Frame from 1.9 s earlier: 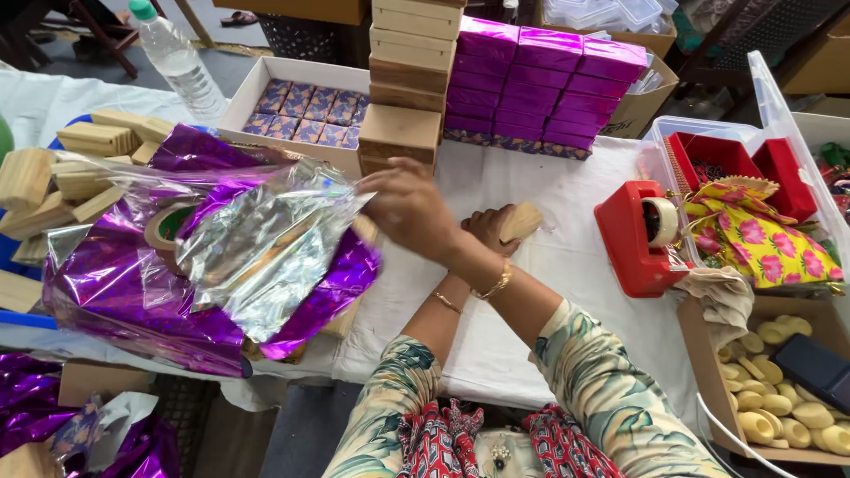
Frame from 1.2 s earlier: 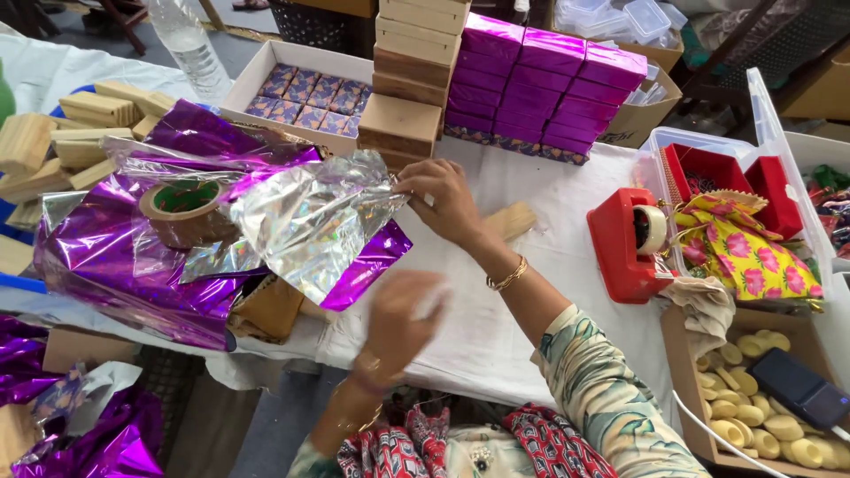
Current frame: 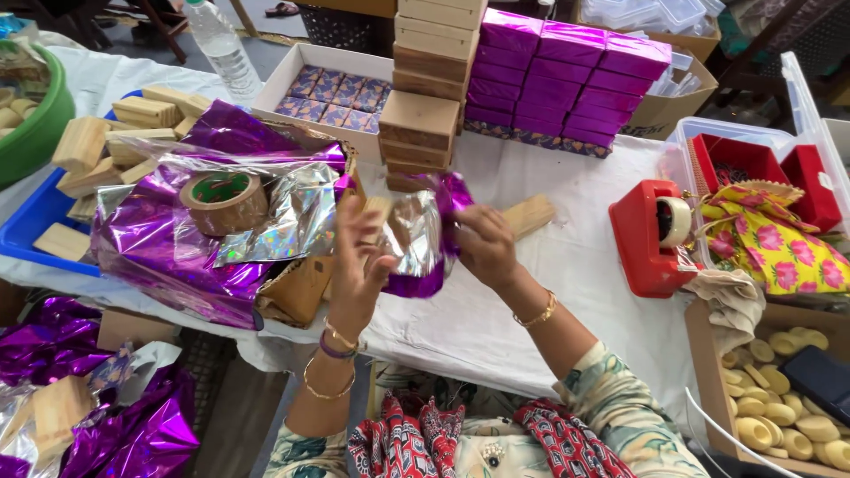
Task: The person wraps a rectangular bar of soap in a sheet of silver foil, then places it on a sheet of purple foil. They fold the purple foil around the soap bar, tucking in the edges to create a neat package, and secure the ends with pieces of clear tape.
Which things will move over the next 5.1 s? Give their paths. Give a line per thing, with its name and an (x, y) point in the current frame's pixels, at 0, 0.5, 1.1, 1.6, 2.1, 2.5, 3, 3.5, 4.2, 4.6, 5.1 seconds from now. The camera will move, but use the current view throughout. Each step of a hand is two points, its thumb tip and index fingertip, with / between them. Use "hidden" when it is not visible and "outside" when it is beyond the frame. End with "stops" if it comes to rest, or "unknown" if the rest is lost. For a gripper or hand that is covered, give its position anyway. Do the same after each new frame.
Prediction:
purple and silver foil sheet: (425, 236) (488, 193) (568, 185) (571, 187) (572, 189) (503, 212) (436, 218) (469, 201) (476, 201) (510, 176) (554, 240)
purple foil sheet: hidden (438, 208) (441, 235) (486, 294) (413, 257) (432, 292) (440, 275) (440, 275) (440, 275) (433, 281) (406, 265)
pale wooden block: (353, 275) (353, 275) (353, 275) (353, 275) (353, 275) (353, 275) (362, 257) (377, 265) (455, 261) stops
left hand: (389, 263)/(354, 200) (415, 220)/(413, 220) (390, 250)/(366, 212) (505, 317)/(512, 277) (379, 266)/(368, 241) (409, 273)/(403, 240) (378, 287)/(365, 253) (385, 279)/(349, 266) (396, 265)/(374, 258) (390, 260)/(377, 256) (482, 253)/(454, 212)
right hand: (440, 238)/(445, 234) (502, 234)/(498, 230) (578, 229)/(578, 222) (568, 234)/(569, 228) (567, 232)/(570, 228) (477, 262)/(477, 255) (447, 260)/(445, 251) (475, 230)/(480, 227) (480, 226)/(487, 226) (519, 202)/(520, 203) (574, 213)/(569, 202)

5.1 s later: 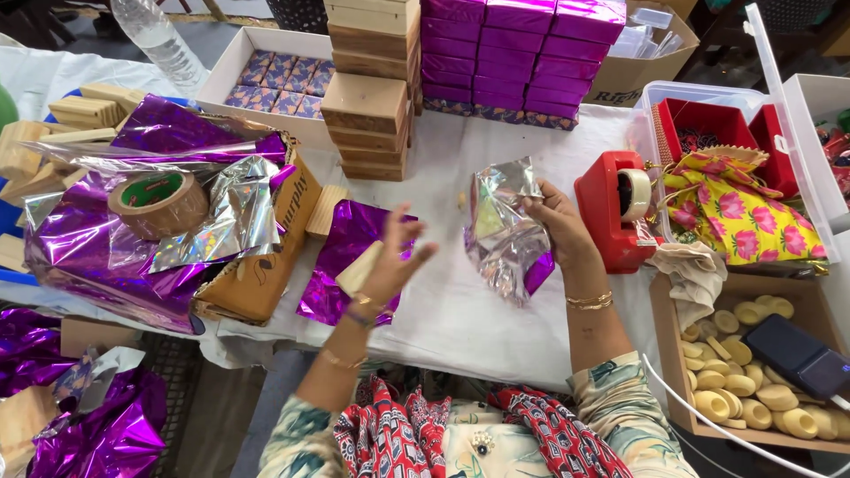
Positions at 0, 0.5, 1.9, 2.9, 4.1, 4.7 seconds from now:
purple and silver foil sheet: (507, 228) (499, 216) (495, 234) (525, 207) (508, 212) (504, 190)
left hand: (433, 247)/(406, 204) (470, 199)/(468, 209) (498, 226)/(465, 172) (476, 209)/(469, 188) (463, 225)/(444, 202) (470, 234)/(477, 229)
right hand: (527, 200)/(522, 188) (540, 188)/(532, 187) (525, 206)/(530, 181) (579, 175)/(579, 177) (561, 184)/(559, 181) (558, 190)/(555, 178)

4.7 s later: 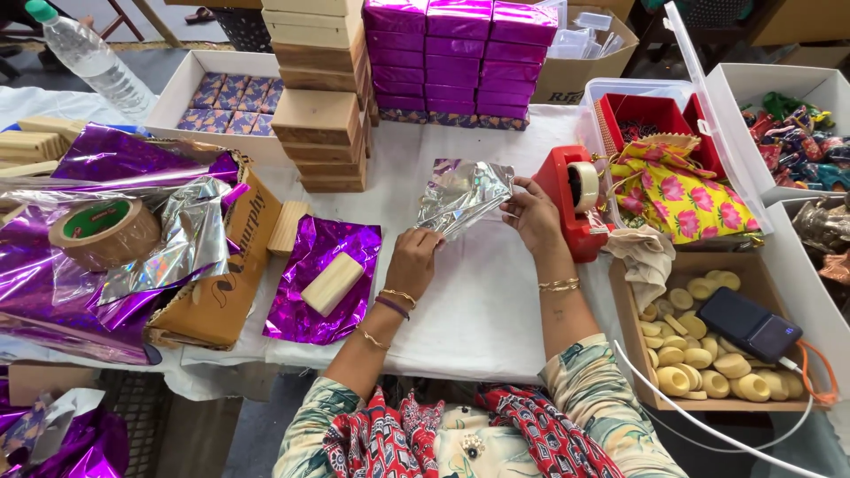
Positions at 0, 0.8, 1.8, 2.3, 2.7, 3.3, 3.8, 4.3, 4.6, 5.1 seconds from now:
purple and silver foil sheet: (465, 197) (449, 217) (457, 236) (453, 226) (472, 222) (461, 195) (450, 277) (454, 277) (461, 279) (463, 264)
wooden box with swivel lid: (447, 193) (447, 193) (447, 193) (447, 193) (447, 193) (444, 200) (443, 205) (501, 170) (472, 214) (462, 234)
left hand: (435, 243)/(441, 237) (440, 238)/(420, 210) (432, 227)/(432, 221) (417, 220)/(417, 225) (448, 247)/(446, 211) (413, 229)/(415, 222) (406, 303)/(426, 294) (439, 294)/(436, 281) (470, 291)/(461, 240) (440, 210)/(437, 187)
right hand: (516, 192)/(513, 181) (466, 222)/(464, 215) (477, 217)/(468, 214) (485, 211)/(480, 204) (513, 186)/(507, 185) (518, 185)/(513, 177) (480, 203)/(439, 185) (498, 193)/(517, 160) (477, 241)/(479, 199) (468, 259)/(464, 216)

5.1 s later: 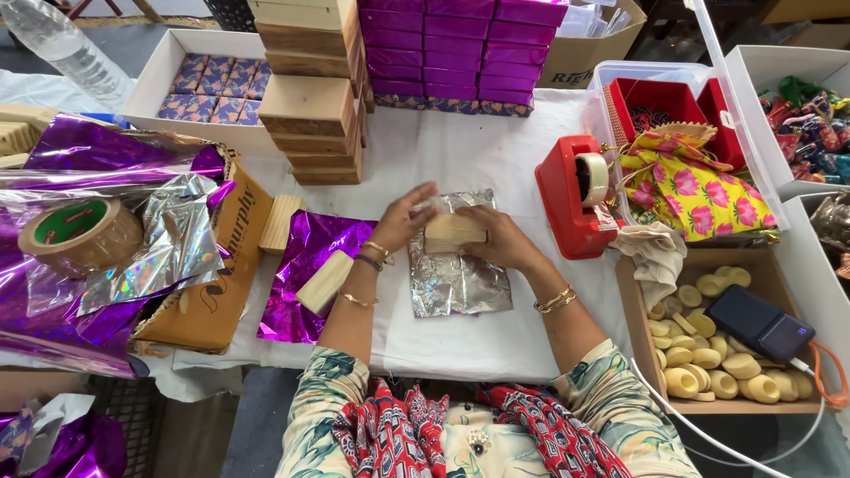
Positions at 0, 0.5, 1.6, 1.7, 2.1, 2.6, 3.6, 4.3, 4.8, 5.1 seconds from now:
wooden box with swivel lid: (454, 231) (452, 228) (448, 217) (449, 219) (450, 218) (463, 220) (451, 222) (453, 213) stops
left hand: (432, 205)/(428, 179) (436, 253)/(443, 208) (445, 242)/(442, 200) (447, 244)/(445, 203) (451, 240)/(449, 200) (473, 259)/(461, 225) (443, 262)/(421, 255) (439, 262)/(437, 216) (439, 257)/(435, 209) (448, 243)/(436, 187)
right hand: (461, 255)/(456, 211) (463, 249)/(461, 206) (462, 238)/(467, 193) (466, 241)/(468, 204) (467, 238)/(474, 209) (477, 235)/(479, 204) (475, 243)/(479, 208) (548, 451)/(536, 438) (707, 342)/(720, 322) (659, 332)/(667, 300)

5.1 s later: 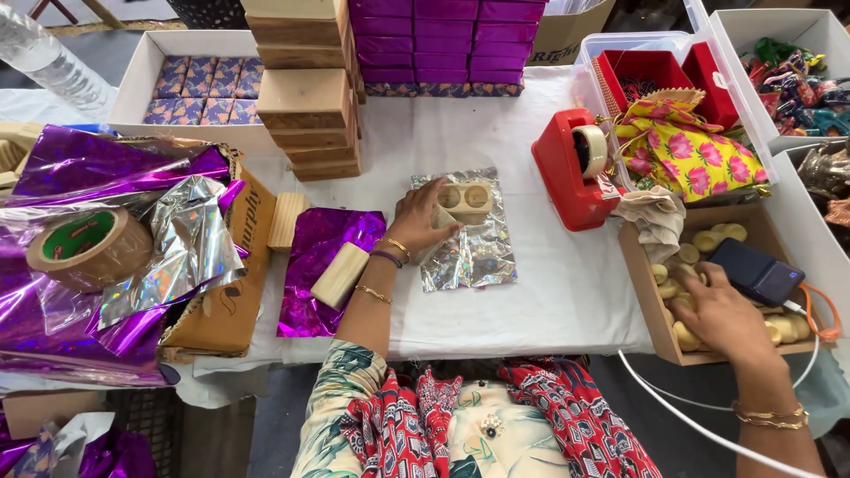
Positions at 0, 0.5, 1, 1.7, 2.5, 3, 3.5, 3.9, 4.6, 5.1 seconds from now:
small round wooden disc: hidden (711, 249) (451, 192) (454, 197) (454, 197) (454, 197) (454, 197) (454, 197) hidden hidden
small round wooden disc: hidden (726, 267) (479, 193) (475, 194) (478, 196) (482, 196) (482, 196) (482, 196) hidden hidden
left hand: (459, 230)/(444, 175) (459, 228)/(443, 176) (460, 223)/(444, 174) (456, 226)/(443, 176) (459, 226)/(445, 174) (444, 265)/(440, 177) (434, 257)/(444, 181) (406, 197)/(402, 174) (463, 229)/(454, 183) (464, 229)/(456, 192)
right hand: (672, 303)/(678, 272) (706, 262)/(709, 253) (478, 200)/(475, 191) (472, 200)/(468, 184) (487, 198)/(483, 190) (667, 243)/(671, 210) (488, 218)/(488, 177) (485, 217)/(483, 180) (487, 218)/(480, 178) (634, 256)/(624, 239)

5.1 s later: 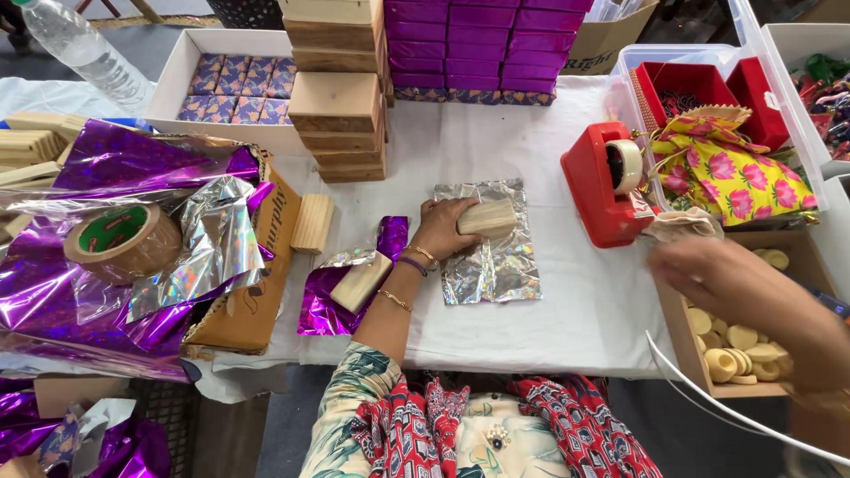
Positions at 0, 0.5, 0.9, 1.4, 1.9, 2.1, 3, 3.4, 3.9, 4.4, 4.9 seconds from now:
purple and silver foil sheet: (487, 250) (487, 250) (475, 248) (481, 217) (485, 219) (487, 222) (481, 225) stops
left hand: (483, 241)/(477, 203) (484, 239)/(477, 202) (489, 247)/(480, 205) (491, 293)/(504, 219) (468, 236)/(473, 213) (466, 225)/(460, 201) (461, 224)/(458, 192) (470, 224)/(464, 208) (442, 257)/(430, 217) (443, 251)/(438, 215) (398, 226)/(407, 204)
right hand: (660, 281)/(651, 263) (523, 371)/(510, 348) (505, 284)/(504, 277) (514, 236)/(516, 235) (514, 236)/(516, 190) (506, 221)/(508, 218) (507, 213)/(508, 207) (505, 222)/(509, 192) stops

